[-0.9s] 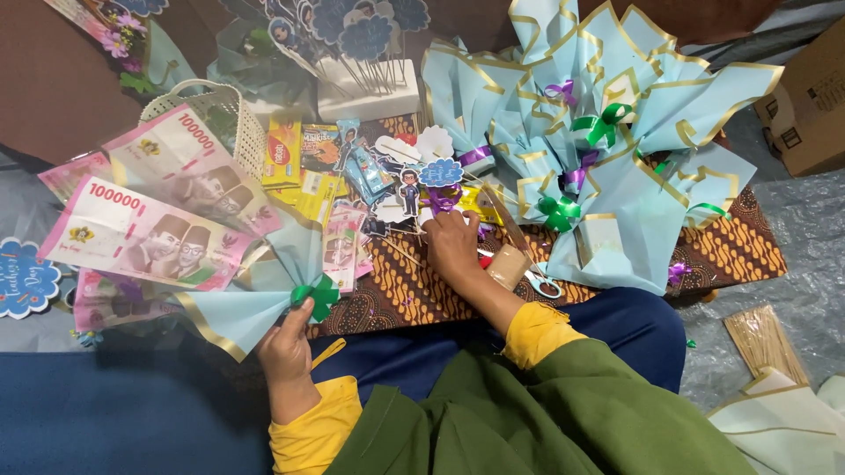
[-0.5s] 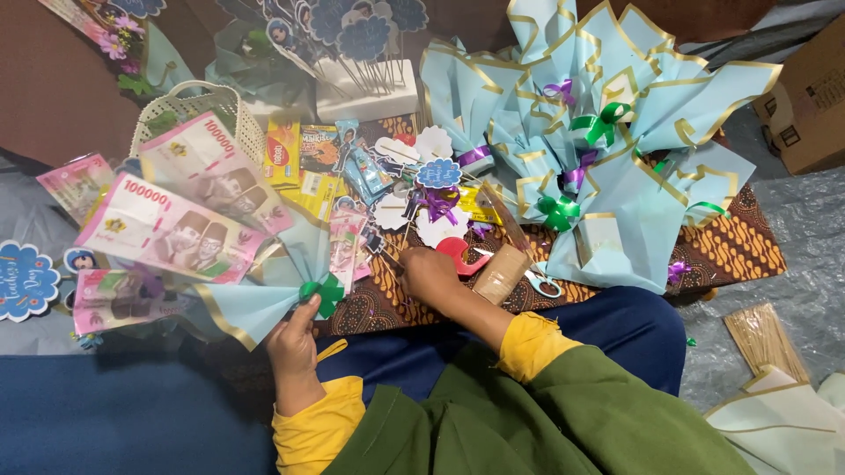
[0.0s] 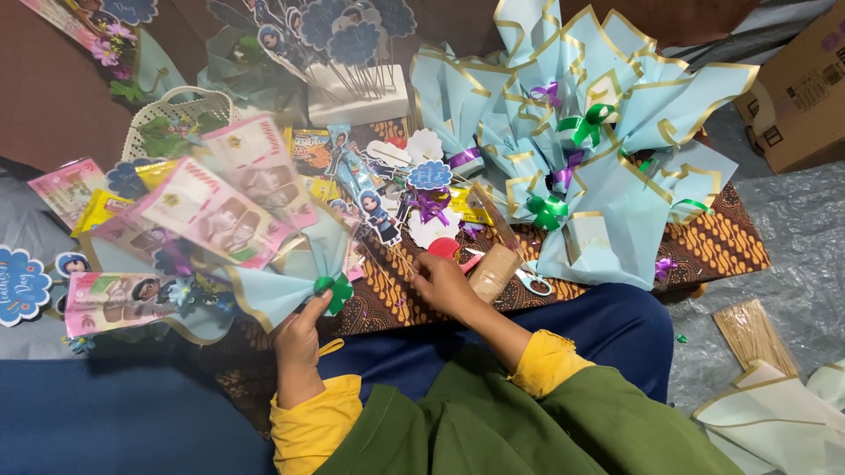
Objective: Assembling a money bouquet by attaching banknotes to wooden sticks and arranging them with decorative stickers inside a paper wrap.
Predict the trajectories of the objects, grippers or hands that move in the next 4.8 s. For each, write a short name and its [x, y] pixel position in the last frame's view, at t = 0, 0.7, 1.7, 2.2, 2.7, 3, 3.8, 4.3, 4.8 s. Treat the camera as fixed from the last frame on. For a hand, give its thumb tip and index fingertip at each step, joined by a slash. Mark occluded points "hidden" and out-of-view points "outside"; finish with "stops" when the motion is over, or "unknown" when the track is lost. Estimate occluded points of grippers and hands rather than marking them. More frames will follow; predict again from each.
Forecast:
money bouquet in light blue wrap with green bow: [257, 231] [388, 228] [403, 240] [403, 237] [403, 237] [410, 240] [421, 246] [422, 246] [411, 234]
hijab girl sticker on a stick: [378, 216] [522, 94] [437, 134] [430, 148] [421, 166] [436, 174] [439, 182] [431, 192] [420, 183]
left hand: [330, 296]/[315, 282] [423, 291]/[415, 271] [446, 298]/[435, 279] [448, 295]/[439, 286] [441, 291]/[437, 284] [442, 298]/[442, 284] [444, 306]/[443, 295] [446, 310]/[441, 295] [429, 287]/[428, 269]
right hand: [413, 282]/[415, 275] [467, 207]/[471, 202] [436, 221]/[432, 216] [432, 231]/[430, 228] [430, 245]/[429, 240] [442, 208]/[455, 170] [443, 181]/[445, 180] [435, 190]/[434, 184] [426, 188]/[430, 184]

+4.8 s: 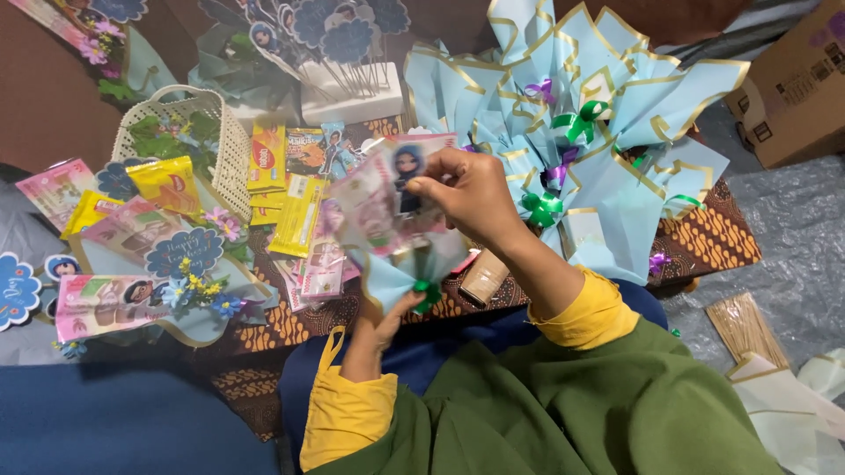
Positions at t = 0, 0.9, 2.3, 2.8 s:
money bouquet in light blue wrap with green bow: [403, 231] [305, 210] [267, 198] [216, 172]
hijab girl sticker on a stick: [409, 179] [280, 165] [235, 150] [157, 104]
white cloud-shaped topper: hidden [430, 225] [430, 225] [439, 252]
left hand: [421, 284]/[420, 266] [363, 272]/[358, 260] [344, 244]/[325, 256] [304, 257]/[287, 248]
right hand: [416, 185]/[420, 180] [445, 173]/[439, 175] [387, 272]/[389, 273] [431, 226]/[433, 218]

